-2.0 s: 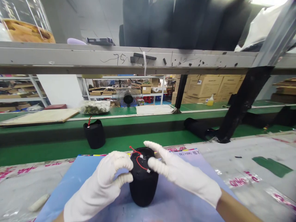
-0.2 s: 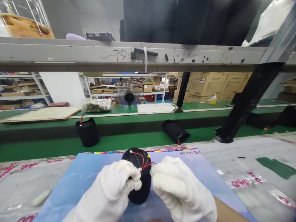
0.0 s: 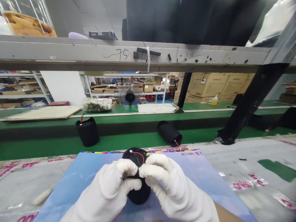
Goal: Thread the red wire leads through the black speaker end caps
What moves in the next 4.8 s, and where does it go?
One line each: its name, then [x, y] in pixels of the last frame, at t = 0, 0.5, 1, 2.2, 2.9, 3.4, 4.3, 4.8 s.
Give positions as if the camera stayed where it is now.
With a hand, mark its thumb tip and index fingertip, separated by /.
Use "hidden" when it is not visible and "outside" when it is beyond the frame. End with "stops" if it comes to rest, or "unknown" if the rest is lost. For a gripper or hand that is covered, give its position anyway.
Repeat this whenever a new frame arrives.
black cylindrical speaker with red wires: [138, 176] [140, 176] [139, 175] [133, 179] [125, 135] [122, 131] stops
black cylindrical speaker with red wires: [169, 133] [169, 133] [169, 133] [169, 133] [169, 133] [172, 132] [144, 181] [143, 178]
left hand: [133, 173]/[134, 176] [132, 178]/[146, 173] [134, 177]/[143, 181] [117, 155]/[116, 148] [110, 155]/[108, 146] [110, 154]/[109, 146] [138, 181]/[138, 154] [148, 193]/[136, 156]
right hand: [150, 175]/[139, 174] [157, 176]/[144, 168] [150, 179]/[133, 176] [155, 176]/[143, 161] [123, 136]/[138, 116] [159, 126]/[161, 122] [150, 170]/[135, 153] [137, 191]/[134, 153]

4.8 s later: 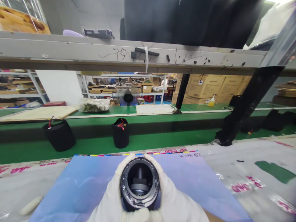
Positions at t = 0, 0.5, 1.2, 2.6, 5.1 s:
black cylindrical speaker with red wires: [140, 186] [140, 194] stops
left hand: [145, 202]/[134, 160] [133, 176]/[132, 159] [133, 174]/[132, 155] [144, 200]/[137, 160] [129, 175]/[130, 150]
right hand: [134, 199]/[131, 157] [148, 177]/[140, 158] [150, 170]/[144, 152] [154, 180]/[142, 162] [149, 177]/[139, 159]

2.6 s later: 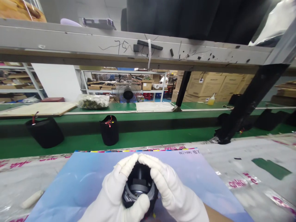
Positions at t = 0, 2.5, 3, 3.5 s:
black cylindrical speaker with red wires: [140, 189] [141, 188] [139, 188] [142, 176]
left hand: [145, 195]/[138, 157] [130, 171]/[131, 147] [122, 166]/[125, 149] unknown
right hand: [156, 176]/[143, 158] [151, 173]/[139, 155] [150, 169]/[143, 150] [150, 172]/[152, 144]

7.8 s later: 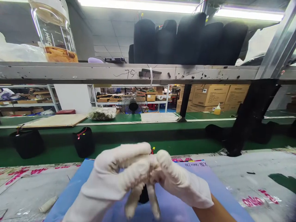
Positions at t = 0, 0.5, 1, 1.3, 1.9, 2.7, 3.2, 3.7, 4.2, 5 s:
black cylindrical speaker with red wires: [143, 183] [143, 183] [143, 183] [143, 183] [143, 183] [154, 180] [152, 181] [155, 182] [156, 182] [157, 184]
left hand: [144, 161]/[147, 154] [147, 165]/[149, 156] [153, 176]/[152, 181] [128, 155]/[136, 140] [157, 170]/[149, 141] [146, 194]/[145, 186] [149, 191]/[158, 183] [149, 179]/[157, 179] [148, 181]/[159, 179] [146, 183]/[161, 181]
right hand: [152, 148]/[117, 164] [169, 141]/[130, 136] unknown

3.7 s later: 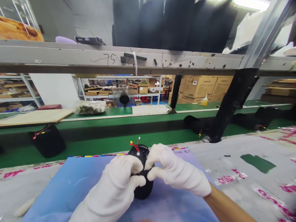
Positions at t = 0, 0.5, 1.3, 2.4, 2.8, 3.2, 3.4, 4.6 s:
black cylindrical speaker with red wires: [141, 172] [142, 172] [143, 173] [133, 188] [133, 186] [134, 186] [133, 185] [133, 178]
left hand: [133, 171]/[140, 171] [133, 172]/[143, 170] [131, 174]/[146, 171] [116, 155]/[123, 139] unknown
right hand: [146, 175]/[148, 170] [157, 169]/[154, 143] [152, 183]/[137, 160] [130, 192]/[138, 183] [136, 170]/[137, 178] [148, 179]/[147, 173] [153, 196]/[149, 184] [160, 160]/[151, 161]

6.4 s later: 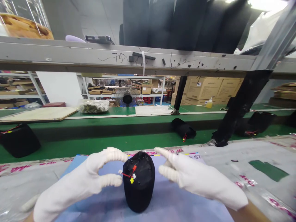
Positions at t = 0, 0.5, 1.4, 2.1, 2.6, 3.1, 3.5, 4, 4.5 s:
black cylindrical speaker with red wires: [139, 181] [136, 179] [133, 178] [136, 180] stops
left hand: [120, 176]/[127, 162] [139, 179]/[137, 180] [113, 161]/[110, 137] [132, 155]/[136, 160] [126, 156]/[135, 147] [130, 161]/[142, 155] [129, 160]/[141, 158] [126, 155]/[134, 141] [143, 192]/[137, 146]
right hand: [162, 167]/[151, 151] [149, 152]/[147, 149] [153, 152]/[152, 151] [144, 154]/[145, 162] [150, 145]/[145, 148] [143, 166]/[147, 170] [153, 166]/[150, 167] [140, 184]/[147, 180] [150, 167]/[139, 167]

